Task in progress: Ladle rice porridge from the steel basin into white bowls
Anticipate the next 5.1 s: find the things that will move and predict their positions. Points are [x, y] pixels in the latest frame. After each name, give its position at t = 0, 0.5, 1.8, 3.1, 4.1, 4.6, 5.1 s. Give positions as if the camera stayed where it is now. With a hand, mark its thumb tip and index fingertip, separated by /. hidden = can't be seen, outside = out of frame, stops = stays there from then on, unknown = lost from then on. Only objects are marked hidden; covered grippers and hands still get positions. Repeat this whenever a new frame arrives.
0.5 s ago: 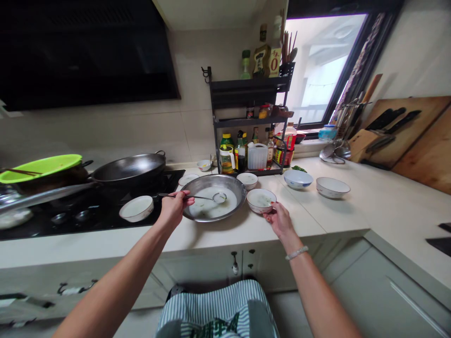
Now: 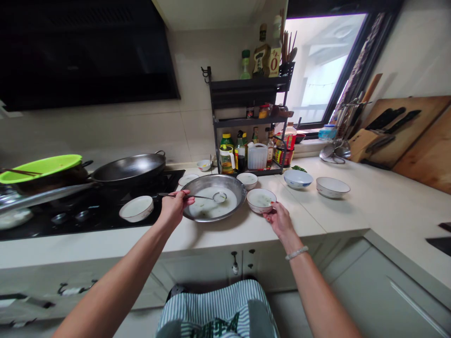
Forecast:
steel ladle: [199, 196] [215, 188] [207, 188] [199, 195] [204, 195] stops
left hand: [186, 193]/[188, 192] [201, 184]/[203, 182] [193, 184]/[196, 184] [185, 190]/[187, 190] [190, 190]/[192, 189] stops

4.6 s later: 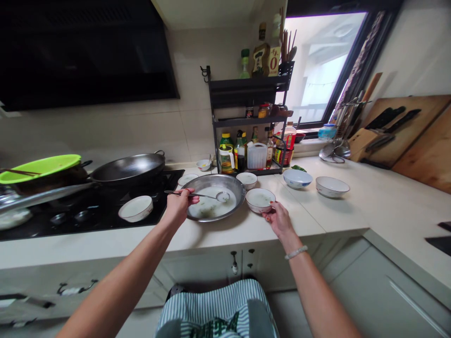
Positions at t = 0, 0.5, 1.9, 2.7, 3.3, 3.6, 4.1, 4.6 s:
steel ladle: [203, 195] [203, 196] [203, 194] [241, 191] [233, 189] [205, 188] [196, 201] [195, 197]
left hand: [190, 191]/[192, 191] [190, 191]/[191, 191] [190, 189]/[192, 188] [231, 183]/[235, 185] [220, 184]/[223, 185] [192, 185]/[194, 185] [187, 195]/[190, 195] [181, 193]/[182, 193]

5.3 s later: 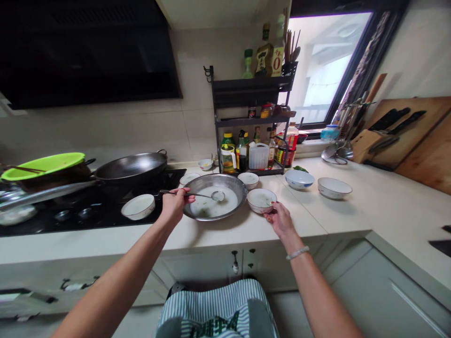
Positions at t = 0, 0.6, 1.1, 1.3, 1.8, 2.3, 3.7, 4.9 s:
steel ladle: [199, 194] [200, 195] [200, 194] [206, 188] [239, 188] [244, 193] [196, 197] [199, 196]
left hand: [186, 190]/[188, 190] [186, 190]/[189, 190] [188, 189]/[189, 188] [194, 184]/[195, 183] [226, 181]/[230, 182] [239, 194]/[242, 194] [183, 193]/[186, 193] [186, 192]/[188, 191]

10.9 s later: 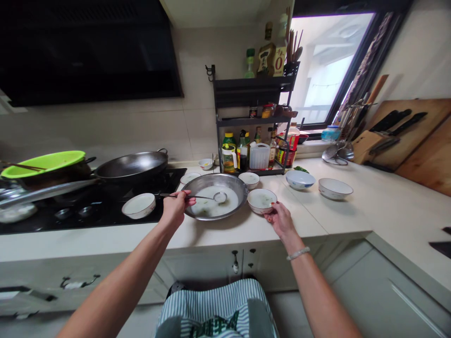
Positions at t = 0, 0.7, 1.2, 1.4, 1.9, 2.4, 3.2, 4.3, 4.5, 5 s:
steel ladle: [199, 197] [203, 191] [235, 187] [245, 191] [236, 190] [202, 192] [198, 195] [208, 185] [220, 182] [247, 193]
left hand: [187, 193]/[189, 192] [191, 186]/[192, 186] [223, 180]/[227, 180] [239, 187]/[243, 189] [222, 185]/[225, 186] [193, 186]/[196, 187] [185, 191]/[187, 190] [197, 181]/[197, 179] [209, 177]/[210, 175] [243, 191]/[246, 192]

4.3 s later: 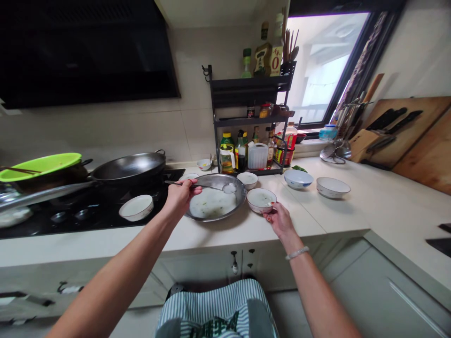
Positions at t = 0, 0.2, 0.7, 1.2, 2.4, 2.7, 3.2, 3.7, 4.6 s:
steel ladle: [206, 186] [218, 182] [244, 194] [230, 189] [196, 199] [197, 199] [197, 198] [201, 195] [248, 195]
left hand: [194, 182]/[195, 180] [206, 178]/[207, 176] [241, 191]/[243, 192] [218, 184]/[220, 185] [183, 194]/[185, 194] [184, 193]/[186, 194] [184, 192]/[186, 192] [187, 189]/[189, 189] [247, 198]/[250, 198]

